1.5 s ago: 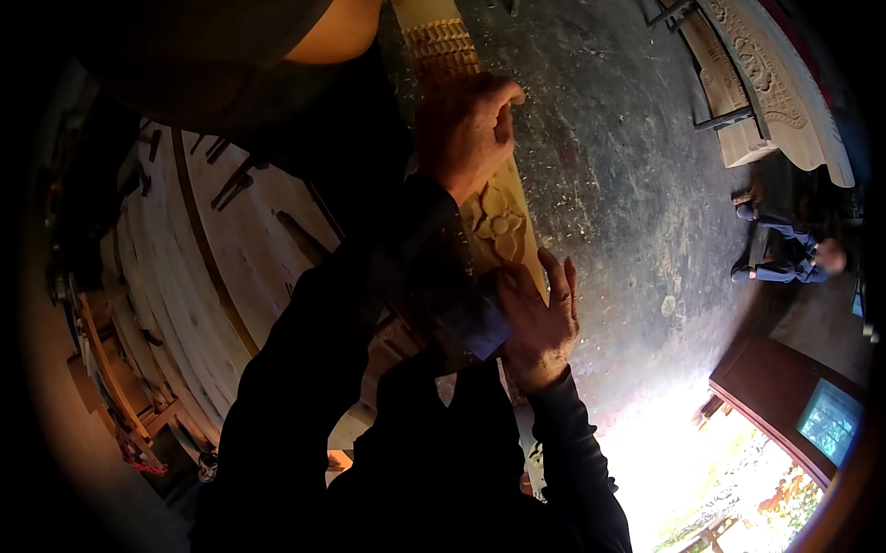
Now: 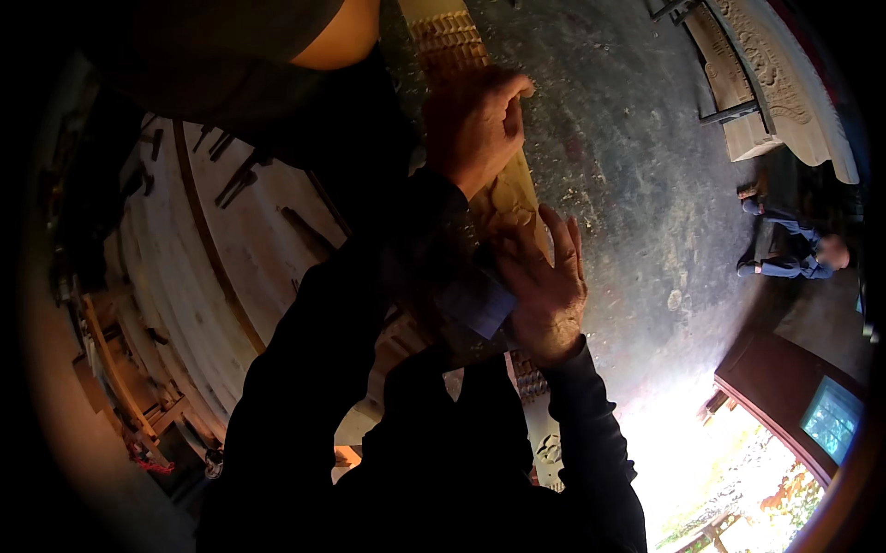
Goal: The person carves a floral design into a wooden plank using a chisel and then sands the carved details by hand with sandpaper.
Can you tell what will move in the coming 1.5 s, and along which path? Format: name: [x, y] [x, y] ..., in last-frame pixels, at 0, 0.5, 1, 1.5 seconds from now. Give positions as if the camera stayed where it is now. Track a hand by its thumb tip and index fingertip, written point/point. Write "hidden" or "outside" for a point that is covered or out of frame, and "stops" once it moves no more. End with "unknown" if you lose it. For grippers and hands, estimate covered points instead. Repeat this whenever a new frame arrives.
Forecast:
blue-gray sandpaper sheet: [478, 300] [485, 311] [501, 320] [501, 321]
right hand: [521, 279]/[500, 247] [529, 292]/[513, 264] [535, 296]/[518, 271] [531, 295]/[520, 269]

